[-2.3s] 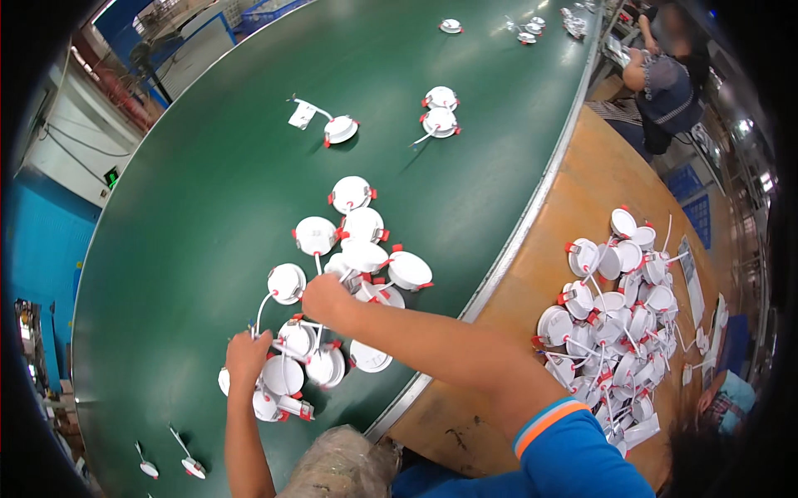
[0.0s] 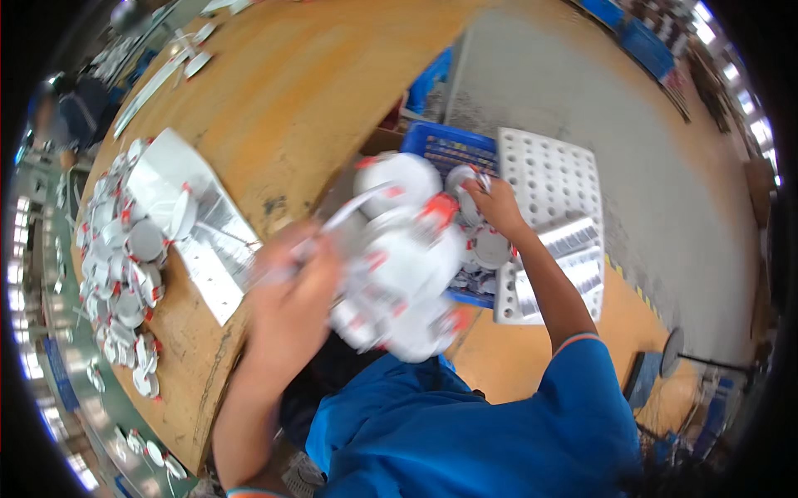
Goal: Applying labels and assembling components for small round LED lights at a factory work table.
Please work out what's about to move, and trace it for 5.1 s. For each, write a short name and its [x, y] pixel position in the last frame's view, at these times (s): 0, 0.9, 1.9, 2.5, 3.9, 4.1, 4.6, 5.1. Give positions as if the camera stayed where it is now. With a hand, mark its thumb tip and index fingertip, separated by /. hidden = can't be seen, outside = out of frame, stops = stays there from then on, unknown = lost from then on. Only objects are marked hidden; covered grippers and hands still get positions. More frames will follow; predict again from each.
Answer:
bunch of white round LED lights: [480, 224] [461, 247] hidden hidden hidden hidden hidden hidden
left hand: [328, 254]/[334, 258] [396, 311]/[394, 294] [296, 359]/[296, 356] [298, 348]/[300, 348] [277, 396]/[271, 386] [289, 398]/[283, 389] [304, 400]/[296, 391] [302, 405]/[297, 397]
right hand: [472, 188]/[478, 194] [472, 246]/[472, 234] [318, 178]/[315, 180] [309, 204]/[304, 206] [318, 313]/[316, 307] [296, 293]/[286, 287] [304, 302]/[296, 296] [309, 274]/[303, 265]

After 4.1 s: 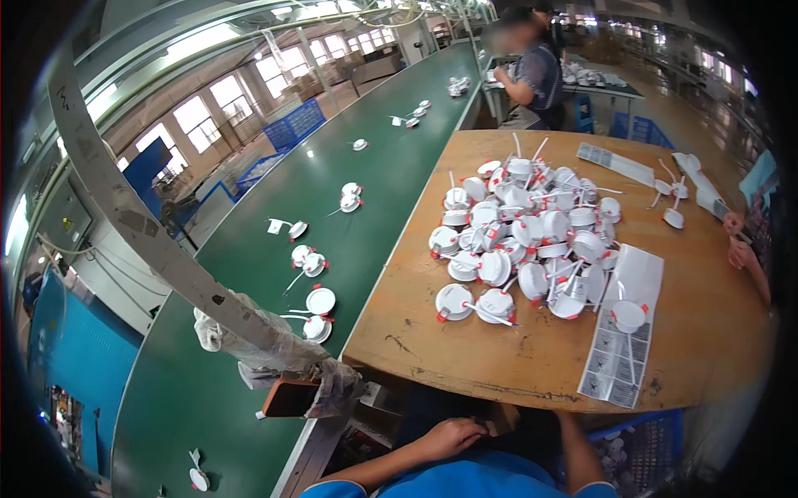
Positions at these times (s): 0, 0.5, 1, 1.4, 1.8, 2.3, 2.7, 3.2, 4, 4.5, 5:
left hand: [477, 438]/[484, 431] [464, 443]/[470, 434] [458, 443]/[463, 437] [446, 445]/[452, 438] [448, 446]/[456, 439] [454, 444]/[461, 438] [478, 429]/[476, 400] [481, 448]/[487, 437] [456, 422]/[450, 423] [351, 465]/[357, 463] [337, 471]/[342, 473]
right hand: [537, 392]/[539, 383] [526, 400]/[528, 390] [554, 395]/[558, 386] [537, 376]/[541, 367] [532, 380]/[536, 371] [529, 385]/[531, 376] [516, 408]/[517, 396] [488, 461]/[489, 425] [481, 422]/[479, 413] [472, 430]/[468, 415] [434, 353]/[435, 338]

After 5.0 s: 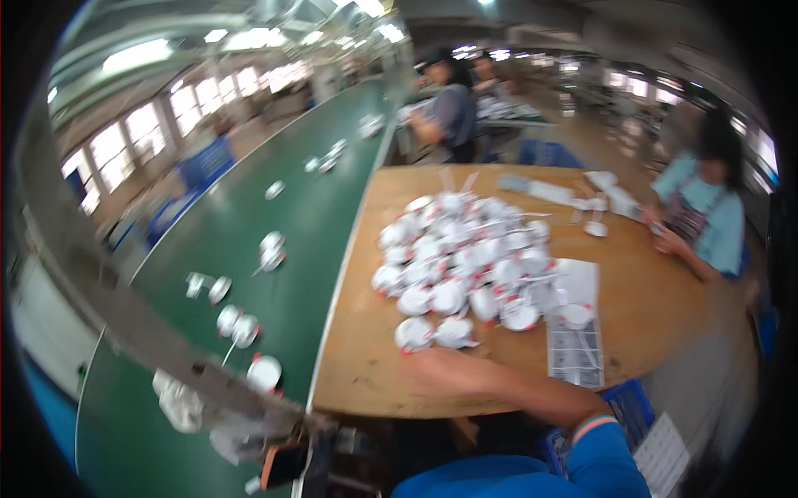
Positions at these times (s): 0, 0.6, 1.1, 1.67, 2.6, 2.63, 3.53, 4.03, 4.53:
small cluster of white LED lights: [238, 326] [238, 326] [238, 326] [238, 326] [278, 272] [290, 255] hidden hidden hidden
pair of white LED lights: [272, 250] [272, 250] [272, 250] [272, 250] [316, 245] [328, 234] [590, 231] stops
white round LED light with red clips: [263, 372] [263, 372] [263, 372] [263, 372] [263, 372] [263, 372] [263, 372] [274, 393] [274, 337]
left hand: outside outside [294, 368]/[263, 377] [246, 399]/[243, 403] [265, 278]/[267, 284] [275, 263]/[277, 270] [276, 388]/[252, 405] [287, 397]/[280, 408] [268, 341]/[261, 339]
right hand: [417, 382]/[414, 368] [464, 330]/[449, 346] [499, 77]/[502, 98] [403, 223]/[393, 221] [315, 243]/[314, 242] [326, 231]/[324, 229] [493, 200]/[482, 179] [564, 233]/[559, 215] [626, 345]/[626, 326]

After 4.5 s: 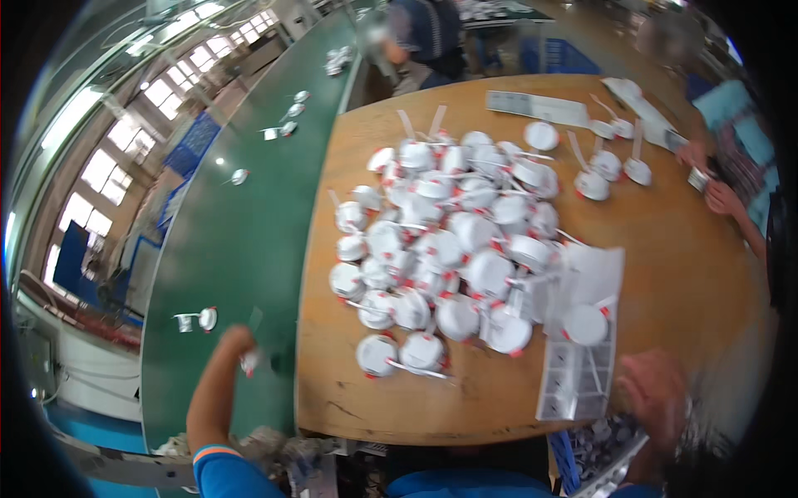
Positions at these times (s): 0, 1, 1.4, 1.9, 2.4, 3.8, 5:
white LED light with label on its cable: hidden hidden hidden [523, 281] [508, 363] outside [460, 449]
left hand: [252, 355]/[246, 355] [444, 492]/[444, 484] [436, 470]/[435, 466] [432, 464]/[430, 461] [461, 465]/[463, 455] [454, 486]/[468, 482] [400, 446]/[399, 433]
right hand: [625, 387]/[630, 365] [583, 438]/[584, 424] [553, 369]/[554, 363] [518, 274]/[529, 278] [507, 379]/[516, 384] [477, 497]/[458, 479] [443, 470]/[476, 450]

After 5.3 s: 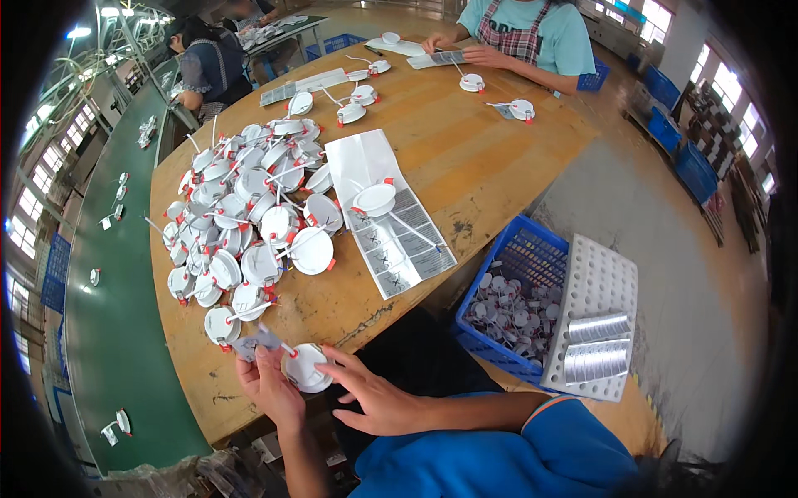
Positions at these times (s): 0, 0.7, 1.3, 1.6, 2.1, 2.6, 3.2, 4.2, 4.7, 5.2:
white LED light with label on its cable: [307, 367] [381, 433] [432, 403] [421, 405] [369, 443] [403, 421] [404, 407] [423, 412] [427, 413] [419, 410]
left hand: [254, 352]/[251, 342] [374, 399]/[376, 397] [416, 381]/[417, 376] [410, 381]/[409, 376] [377, 408]/[378, 409] [391, 387]/[396, 384] [417, 373]/[418, 374] [436, 368]/[437, 373] stops
right hand: [338, 409]/[321, 362] [444, 229]/[445, 226] [463, 225]/[464, 221] [494, 203]/[496, 200] [493, 392]/[493, 392] [456, 417]/[459, 416] [476, 389]/[470, 410] [447, 365]/[457, 354] [467, 366]/[476, 366] [458, 363]/[463, 357]

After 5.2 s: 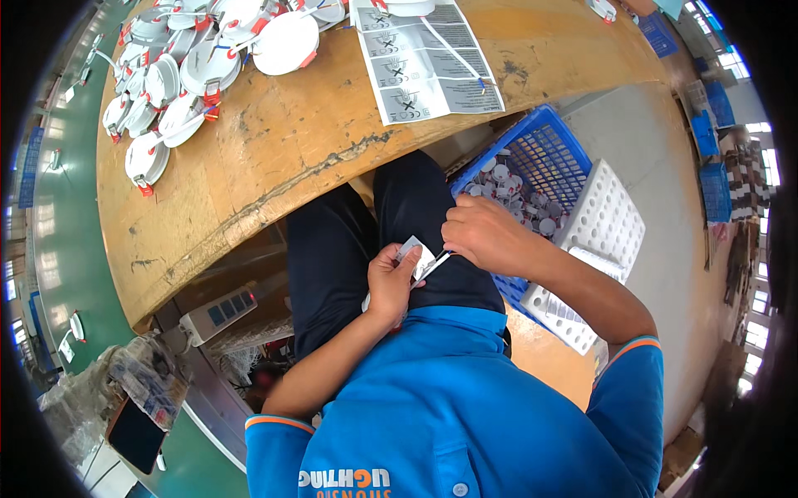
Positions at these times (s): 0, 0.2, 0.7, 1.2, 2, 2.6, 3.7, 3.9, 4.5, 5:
right hand: [452, 248]/[461, 242] [453, 251]/[461, 243] [456, 252]/[464, 245] [453, 251]/[461, 244] [450, 257]/[460, 252] [450, 254]/[461, 250] [452, 250]/[460, 246] [453, 254]/[461, 250] [454, 263]/[465, 260] [452, 262]/[462, 258]

